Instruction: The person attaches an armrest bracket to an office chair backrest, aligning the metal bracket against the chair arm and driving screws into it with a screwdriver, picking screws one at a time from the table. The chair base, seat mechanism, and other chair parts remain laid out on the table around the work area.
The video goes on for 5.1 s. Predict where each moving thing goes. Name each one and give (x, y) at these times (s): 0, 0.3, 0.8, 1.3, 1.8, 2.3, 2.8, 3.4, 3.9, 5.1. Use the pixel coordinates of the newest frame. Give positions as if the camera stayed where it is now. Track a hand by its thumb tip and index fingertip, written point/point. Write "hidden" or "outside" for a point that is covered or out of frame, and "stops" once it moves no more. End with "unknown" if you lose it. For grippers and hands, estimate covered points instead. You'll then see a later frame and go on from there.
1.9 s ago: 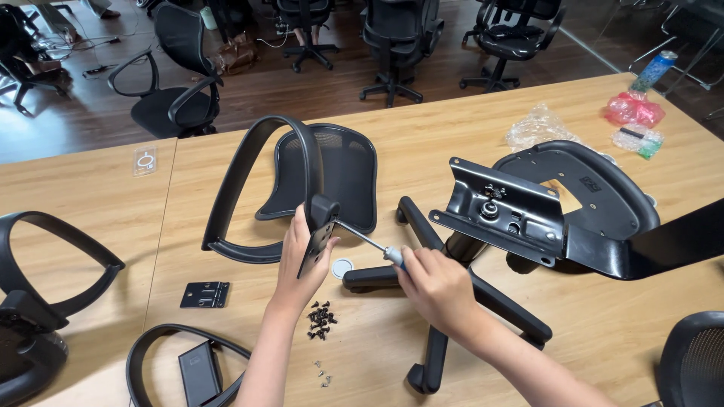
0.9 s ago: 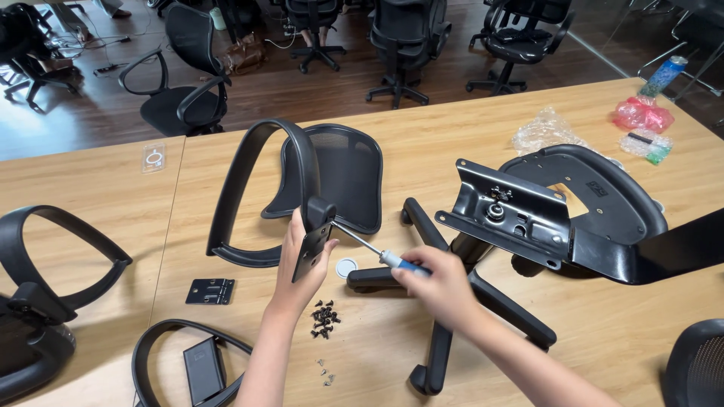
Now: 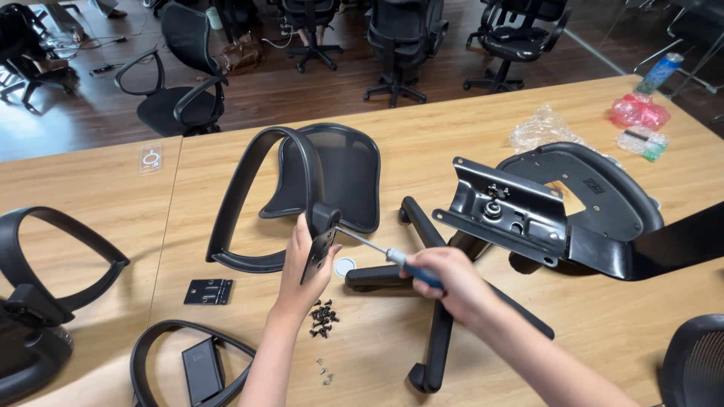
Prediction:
black loop armrest: (271, 200) (273, 202) (298, 220) (331, 223) (352, 219) (351, 225) (322, 217) (314, 224) stops
black metal bracket plate: (317, 256) (306, 256) (315, 257) (330, 250) (326, 242) (325, 239) (304, 239) (298, 246) (299, 246) (298, 252)
blue and grey screwdriver: (394, 256) (386, 256) (394, 250) (391, 216) (370, 207) (366, 201) (330, 206) (325, 210) (328, 212) (316, 223)
small black screw: (336, 228) (328, 226) (339, 234) (357, 239) (351, 235) (351, 232) (322, 238) (316, 241) (319, 242) (311, 253)
left hand: (338, 247)/(307, 209) (335, 243)/(301, 208) (355, 256)/(342, 246) (371, 263)/(358, 247) (371, 256)/(364, 246) (369, 252)/(361, 240) (353, 249)/(340, 230) (345, 255)/(333, 240) (348, 257)/(340, 249) (346, 264)/(334, 251)
right hand: (410, 263)/(406, 268) (401, 279)/(403, 259) (407, 256)/(425, 236) (390, 200)/(405, 182) (362, 209)/(362, 165) (353, 191)/(372, 164) (322, 199)/(323, 167) (311, 194)/(326, 167) (311, 206)/(330, 174) (323, 219)/(293, 193)

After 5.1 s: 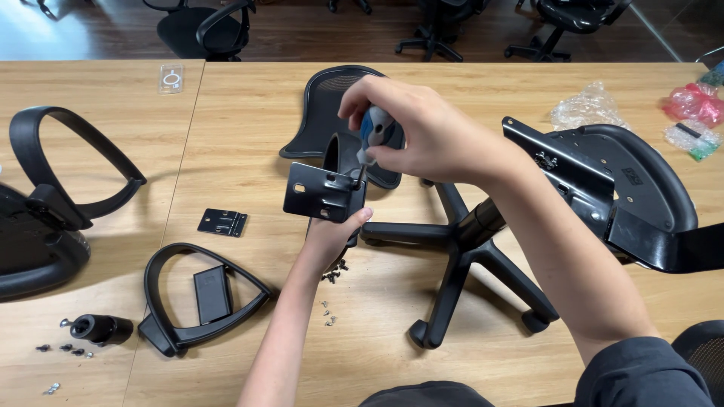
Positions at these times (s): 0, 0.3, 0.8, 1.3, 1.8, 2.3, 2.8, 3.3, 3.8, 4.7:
black loop armrest: (343, 170) (339, 172) (328, 177) (314, 182) (297, 185) (294, 188) (296, 187) (291, 187) (297, 187) (341, 190)
black metal bracket plate: (324, 193) (322, 195) (324, 199) (330, 205) (315, 209) (294, 228) (301, 227) (298, 227) (303, 229) (324, 232)
blue and grey screwdriver: (366, 154) (368, 155) (382, 175) (374, 199) (386, 210) (392, 290) (376, 303) hidden hidden (396, 235)
small black screw: (356, 184) (354, 186) (357, 186) (360, 191) (367, 210) (354, 250) (350, 275) hidden hidden hidden
left hand: (370, 212)/(359, 199) (368, 213)/(355, 198) (370, 216)/(361, 212) (364, 219)/(368, 215) (355, 221)/(345, 219) (340, 235)/(330, 236) (344, 234)/(334, 232) (338, 233)/(330, 229) (344, 240)/(335, 236) (372, 242)/(365, 230)
right hand: (373, 151)/(348, 116) (377, 155)/(361, 121) (367, 183)/(368, 170) (366, 206)/(369, 189) (370, 217)/(376, 204) (365, 247)/(362, 252) (351, 274)/(357, 282) (333, 285)/(335, 274) (325, 277)/(331, 274) (375, 231)/(375, 212)

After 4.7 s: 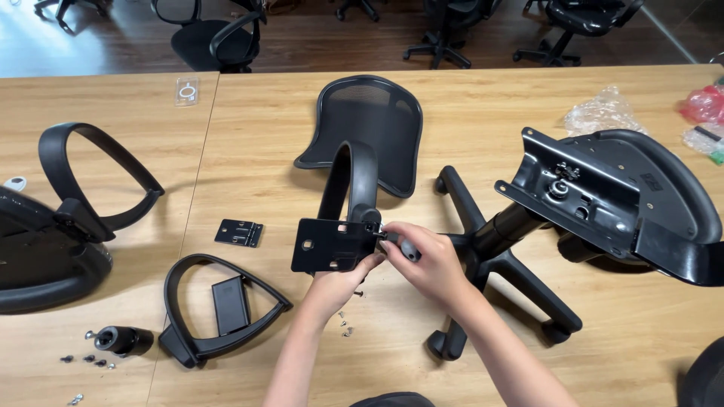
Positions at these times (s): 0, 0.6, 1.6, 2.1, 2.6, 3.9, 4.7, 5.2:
black loop armrest: (351, 203) (345, 199) (375, 193) (376, 204) (372, 207) (371, 202) (368, 202) (363, 204)
black metal bracket plate: (334, 245) (365, 246) (354, 203) stops
blue and grey screwdriver: (406, 249) (417, 235) (454, 165) (429, 158) (424, 155) (412, 152) (415, 157) (424, 164)
small black screw: (379, 234) (394, 228) (388, 193) (392, 190) (396, 193) (390, 190) (387, 193) (387, 199)
left hand: (381, 255)/(375, 243) (399, 247)/(388, 227) (404, 220)/(392, 207) stops
right hand: (385, 245)/(384, 226) (397, 233)/(399, 227) (464, 139)/(471, 113) (440, 134)/(454, 108) (415, 158)/(426, 113) (400, 131)/(419, 106) (403, 139)/(421, 106) (424, 149)/(429, 122)

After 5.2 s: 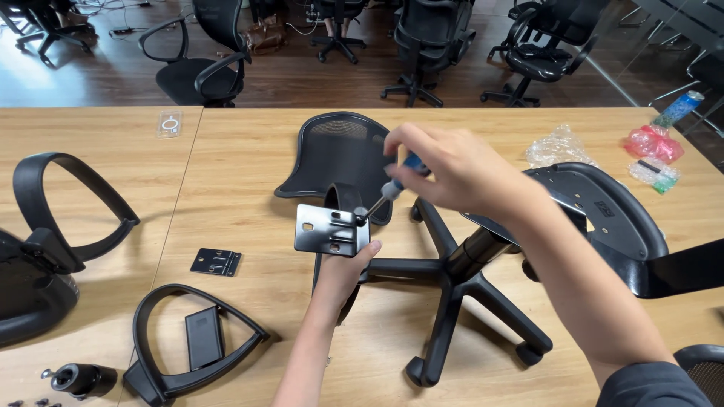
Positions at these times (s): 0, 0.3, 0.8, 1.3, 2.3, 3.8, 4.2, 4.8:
black loop armrest: (343, 228) (342, 228) (340, 233) (347, 230) (335, 229) (371, 255) (375, 245) (375, 265)
black metal bracket plate: (331, 231) (330, 228) (322, 240) (327, 236) (327, 235) (350, 256) (368, 265) (386, 279)
blue and grey screwdriver: (393, 189) (389, 186) (383, 193) (386, 189) (398, 196) (421, 215) (462, 255) (468, 334)
small black screw: (361, 220) (360, 217) (356, 226) (364, 222) (365, 223) (397, 241) (423, 256) (423, 286)
left hand: (378, 243)/(369, 227) (378, 242)/(367, 229) (372, 249)/(362, 241) (376, 246)/(365, 238) (374, 247)/(365, 241) (398, 269)/(389, 266) (410, 281)/(397, 282) (415, 308)/(399, 278)
right hand: (392, 176)/(396, 152) (383, 170)/(392, 144) (380, 193)/(372, 159) (372, 174)/(388, 152) (404, 206)/(402, 165) (415, 204)/(427, 186) (471, 267)/(476, 248) (476, 352)/(484, 352)

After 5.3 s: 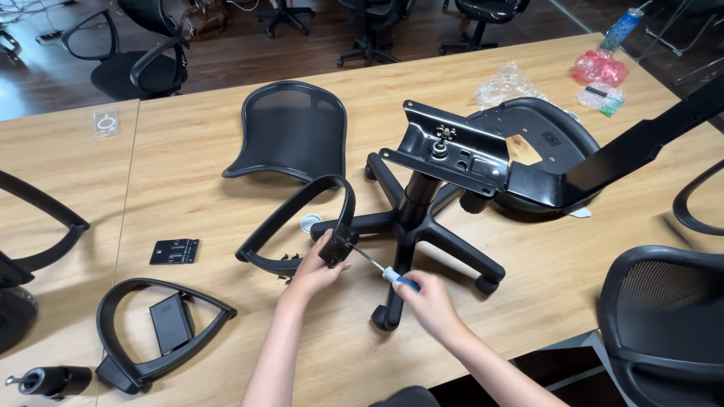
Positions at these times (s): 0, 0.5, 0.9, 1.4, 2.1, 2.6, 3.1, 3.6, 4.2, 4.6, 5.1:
black loop armrest: (299, 226) (295, 227) (298, 226) (291, 218) (281, 216) (278, 207) (234, 178) (223, 205) (239, 214) (246, 214) (289, 200)
black metal bracket plate: (337, 248) (335, 248) (323, 239) (324, 235) (332, 238) (323, 235) (228, 233) (205, 255) (217, 253) (223, 245) (275, 235)
blue and grey screwdriver: (391, 275) (388, 273) (380, 259) (380, 260) (382, 262) (378, 258) (355, 260) (291, 260) (291, 252) (301, 248) (333, 237)
small black screw: (351, 245) (348, 247) (339, 237) (339, 233) (341, 238) (333, 229) (261, 203) (233, 223) (245, 223) (252, 217) (301, 206)
left hand: (350, 265)/(341, 230) (344, 266)/(336, 230) (344, 260)/(328, 237) (340, 253)/(329, 220) (337, 257)/(322, 222) (333, 249)/(322, 220) (280, 223)/(262, 204) (256, 239)/(249, 223) (265, 244)/(259, 227) (250, 237)/(266, 227) (298, 229)/(321, 228)
right hand: (396, 286)/(398, 284) (393, 281)/(394, 281) (393, 269)/(392, 267) (379, 271)/(387, 268) (381, 271)/(388, 267) (377, 268)/(382, 264) (344, 272)/(357, 274) (288, 267)/(290, 266) (289, 253)/(291, 256) (293, 251)/(297, 253) (318, 239)/(323, 226)

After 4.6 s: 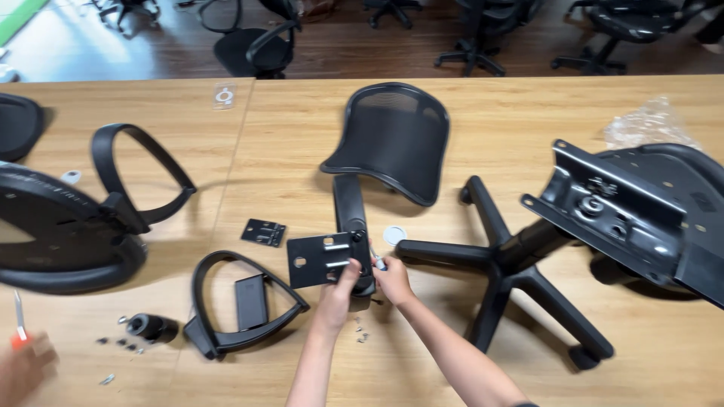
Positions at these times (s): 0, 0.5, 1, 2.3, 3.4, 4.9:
black loop armrest: (353, 232) (396, 226) (416, 231) (397, 211) (407, 216) (407, 272)
black metal bracket plate: (325, 259) (374, 259) (411, 269) (388, 246) (400, 248) (394, 287)
blue and grey screwdriver: (380, 265) (444, 282) (460, 310) (503, 316) (506, 300) (470, 281)
small black screw: (358, 236) (407, 235) (439, 246) (416, 224) (427, 231) (416, 264)
small black screw: hidden (420, 275) (449, 285) (437, 271) (445, 271) (452, 314)
left hand: (354, 259)/(368, 249) (400, 258)/(423, 261) (435, 269)/(441, 265) (418, 249)/(417, 248) (425, 246)/(423, 241) (410, 281)/(427, 276)
right hand: (373, 266)/(375, 268) (427, 280)/(434, 267) (462, 303)/(458, 285) (503, 334)/(505, 312) (515, 315)/(516, 295) (453, 280)/(462, 260)

